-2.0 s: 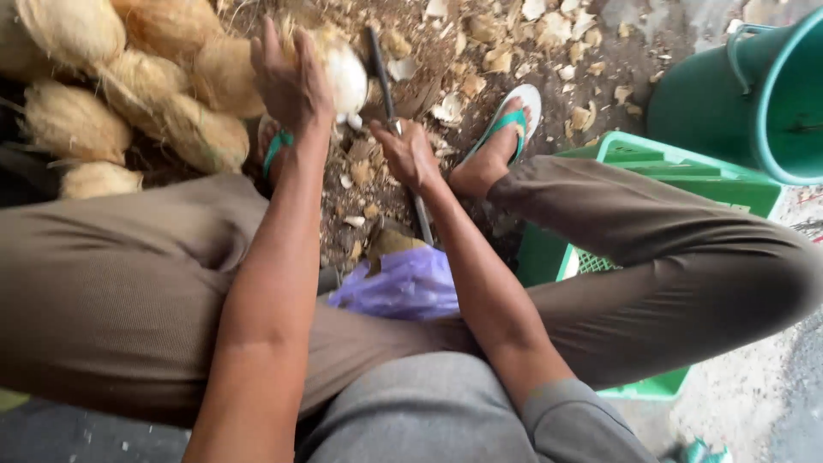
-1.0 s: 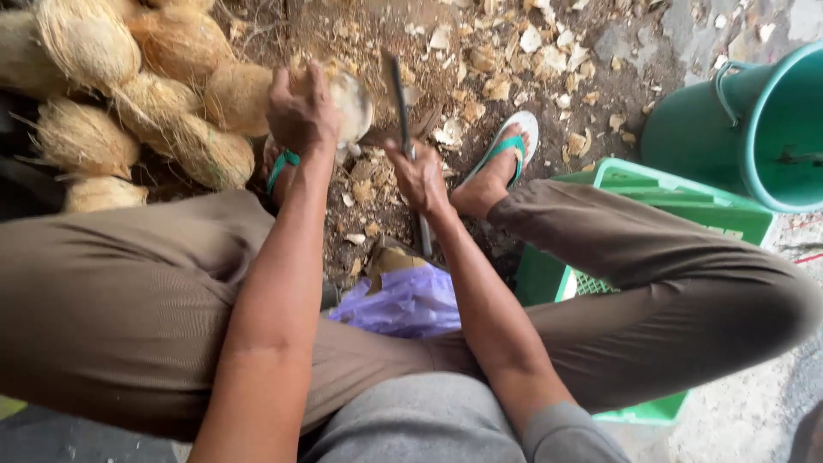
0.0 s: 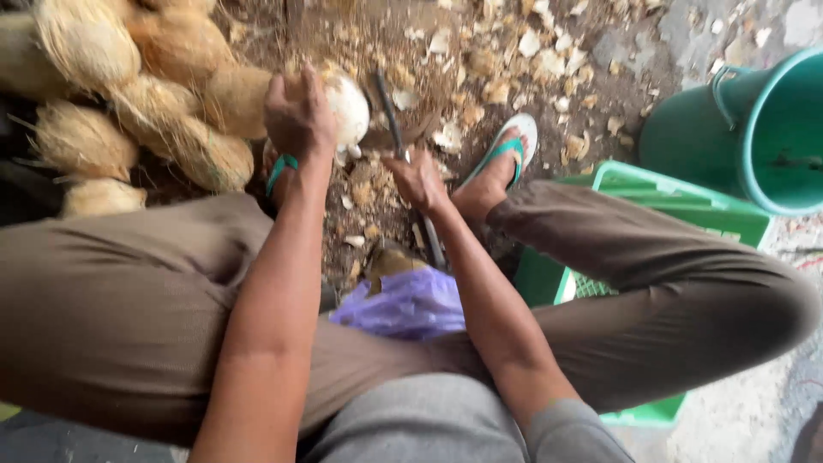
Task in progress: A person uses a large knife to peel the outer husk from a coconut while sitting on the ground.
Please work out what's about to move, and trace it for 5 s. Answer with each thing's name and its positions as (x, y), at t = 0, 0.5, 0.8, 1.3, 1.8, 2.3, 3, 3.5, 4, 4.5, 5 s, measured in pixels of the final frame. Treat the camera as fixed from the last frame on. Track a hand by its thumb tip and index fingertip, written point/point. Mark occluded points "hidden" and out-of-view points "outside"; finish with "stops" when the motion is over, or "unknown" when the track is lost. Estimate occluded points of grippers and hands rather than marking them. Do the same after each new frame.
partly peeled white coconut: (329, 108) (330, 88) (315, 107) (327, 100) (327, 119) (327, 107) (336, 99) (344, 99) (348, 97) (349, 100) (346, 88)
large dark knife: (392, 122) (389, 111) (404, 98) (386, 92) (395, 112) (377, 118) (394, 111) (403, 92) (411, 81) (427, 81) (417, 87)
left hand: (304, 61)/(309, 90) (298, 57)/(306, 85) (282, 59)/(283, 86) (291, 55)/(296, 83) (288, 50)/(284, 73) (292, 54)/(286, 91) (326, 56)/(317, 66) (322, 46)/(327, 72) (325, 46)/(327, 73) (326, 47)/(334, 75) (333, 43)/(330, 73)
right hand: (384, 153)/(397, 171) (384, 157)/(398, 175) (390, 135)/(387, 151) (382, 134)/(389, 157) (387, 144)/(384, 150) (372, 152)/(385, 166) (386, 145)/(395, 157) (392, 131)/(401, 154) (393, 125)/(400, 153) (400, 124)/(407, 154) (395, 129)/(401, 150)

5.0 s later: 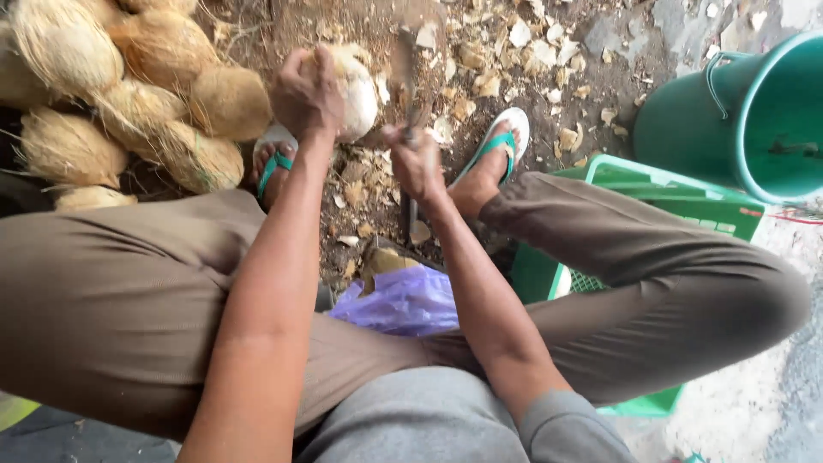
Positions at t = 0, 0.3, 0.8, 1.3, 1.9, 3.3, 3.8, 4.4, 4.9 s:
partly peeled white coconut: (338, 94) (333, 104) (335, 108) (322, 117) (335, 110) (337, 117) (328, 110) (335, 100) (335, 104)
large dark knife: (408, 90) (385, 114) (389, 113) (396, 112) (374, 111) (407, 99) (393, 103) (377, 97) (391, 100)
left hand: (324, 51)/(322, 80) (317, 57)/(315, 87) (322, 62)/(312, 73) (302, 62)/(282, 82) (316, 65)/(321, 89) (315, 63)/(315, 92) (303, 62)/(305, 94) (319, 54)/(311, 79) (329, 65)/(313, 77)
right hand: (388, 132)/(394, 153) (376, 151)/(380, 172) (384, 147)/(388, 159) (390, 148)/(393, 160) (371, 145)/(380, 168) (390, 134)/(403, 156) (381, 140)/(399, 163) (373, 142)/(387, 166) (377, 150)/(392, 170)

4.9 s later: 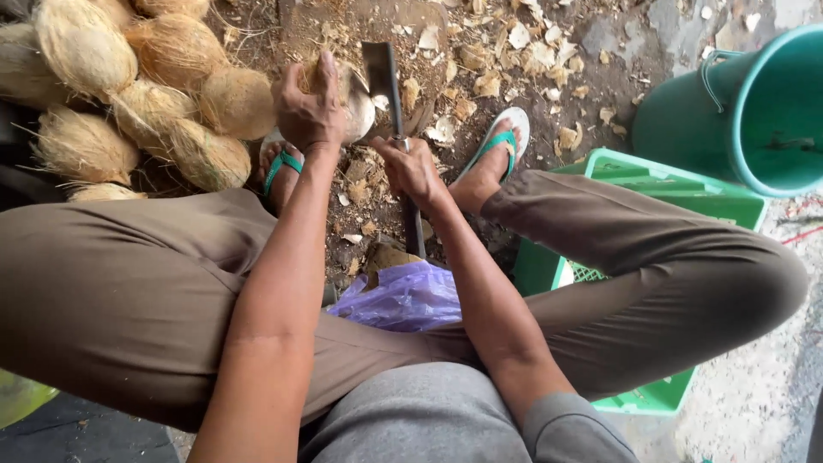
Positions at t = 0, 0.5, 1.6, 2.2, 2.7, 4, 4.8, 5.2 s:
partly peeled white coconut: (336, 102) (332, 103) (328, 103) (328, 106) (326, 121) (323, 99) (329, 113) (330, 117)
large dark knife: (391, 98) (388, 96) (389, 108) (395, 80) (403, 86) (386, 82) (372, 93) (395, 104)
left hand: (330, 63)/(313, 75) (340, 64)/(318, 74) (299, 53)/(307, 78) (304, 62)/(313, 79) (298, 70)/(310, 84) (303, 76)/(296, 85) (315, 83)/(304, 89) (314, 84)/(288, 85)
right hand: (377, 148)/(392, 168) (378, 138)/(388, 157) (386, 146)/(393, 162) (375, 127)/(386, 152) (378, 122)/(394, 147) (376, 138)/(391, 163) (368, 140)/(387, 166) (376, 138)/(393, 160)

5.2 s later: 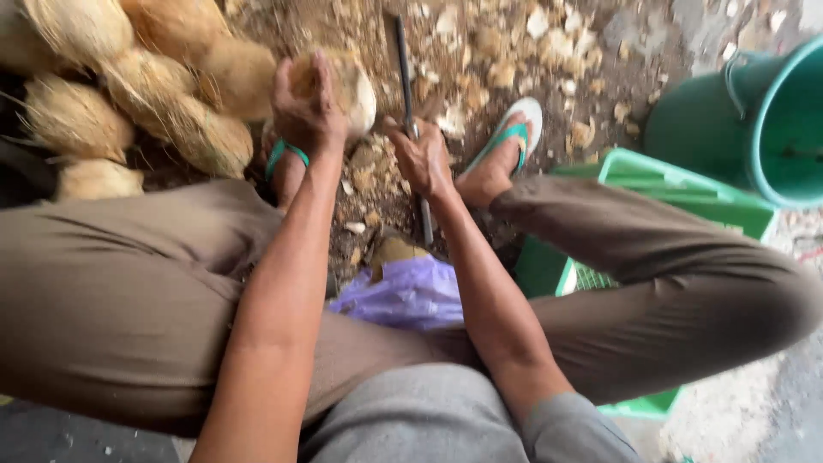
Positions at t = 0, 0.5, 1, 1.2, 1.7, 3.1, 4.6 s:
large dark knife: (405, 84) (390, 98) (389, 93) (398, 91) (409, 77) (390, 84) (426, 72)
left hand: (319, 57)/(290, 55) (329, 65)/(302, 51) (322, 65)/(298, 52) (293, 42)/(284, 58) (302, 43)/(306, 65) (307, 32)/(298, 61) (308, 36)/(314, 59)
right hand: (384, 119)/(401, 144) (378, 137)/(394, 159) (378, 140)/(390, 160) (388, 134)/(399, 148) (394, 119)/(388, 133) (379, 122)/(395, 146) (399, 112)/(406, 135)

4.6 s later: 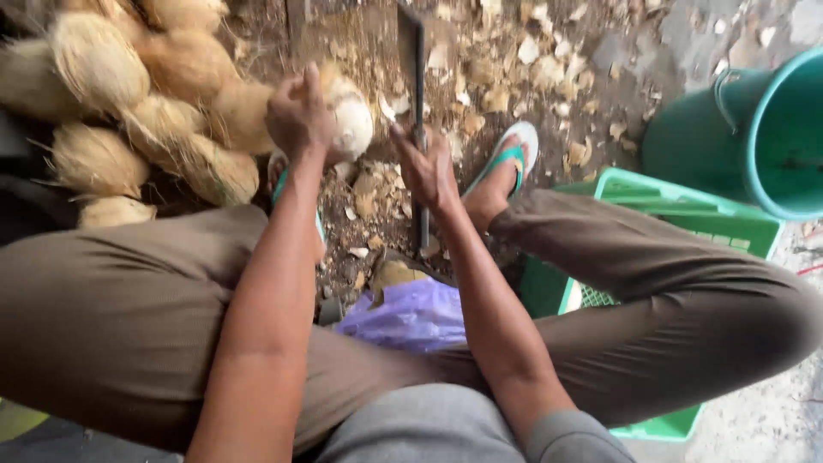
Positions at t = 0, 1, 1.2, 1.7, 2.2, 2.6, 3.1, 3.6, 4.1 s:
partly peeled white coconut: (333, 116) (327, 100) (325, 99) (322, 104) (322, 98) (320, 97) (322, 97) (320, 102) (320, 107)
large dark knife: (417, 82) (424, 68) (375, 113) (378, 116) (377, 113) (362, 105) (373, 110) (331, 114) (353, 116)
left hand: (305, 55)/(312, 76) (297, 54)/(306, 79) (298, 53)/(306, 80) (288, 58)/(303, 83) (267, 61)/(293, 92) (265, 62)/(289, 87) (262, 65)/(282, 91) (267, 64)/(293, 92) (275, 66)/(292, 97)
right hand: (392, 121)/(401, 144) (396, 115)/(408, 141) (370, 145)/(373, 155) (368, 156)/(380, 167) (371, 153)/(388, 168) (376, 144)/(382, 163) (372, 148)/(384, 172) (354, 151)/(362, 168) (367, 150)/(380, 175)

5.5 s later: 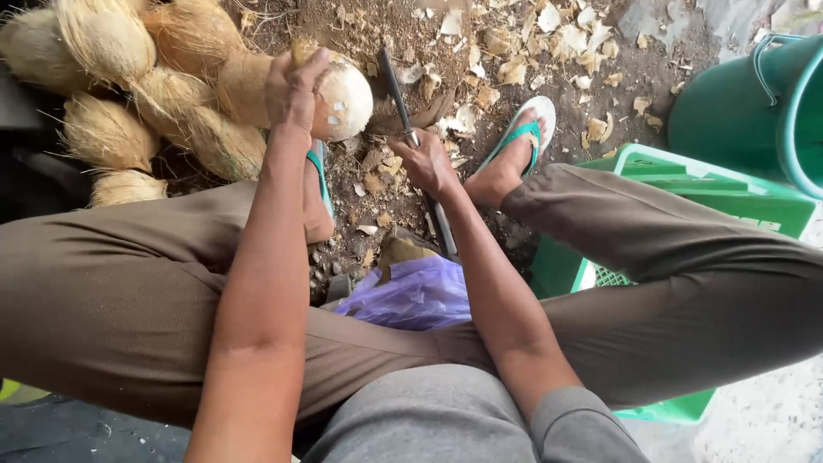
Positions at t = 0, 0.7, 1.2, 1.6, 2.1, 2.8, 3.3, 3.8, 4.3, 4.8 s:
partly peeled white coconut: (332, 96) (335, 91) (335, 85) (345, 85) (342, 81) (334, 84) (333, 71) (337, 67) (347, 70) (345, 71)
large dark knife: (399, 99) (384, 98) (394, 83) (400, 89) (378, 92) (410, 93) (415, 65) (355, 101) (397, 90) (388, 101)
left hand: (322, 52)/(310, 61) (296, 36)/(312, 73) (306, 36)/(310, 68) (296, 44)/(315, 71) (299, 37)/(315, 77) (293, 39)/(312, 57) (290, 34)/(311, 53) (281, 47)/(318, 49) (293, 46)/(317, 75) (292, 42)/(320, 71)
right hand: (389, 143)/(406, 157) (390, 137)/(401, 160) (393, 127)/(394, 149) (394, 129)/(410, 153) (376, 133)/(385, 159) (394, 126)/(394, 147) (396, 114)/(382, 127) (378, 139)/(388, 157) (388, 126)/(402, 154) (383, 137)/(403, 163)

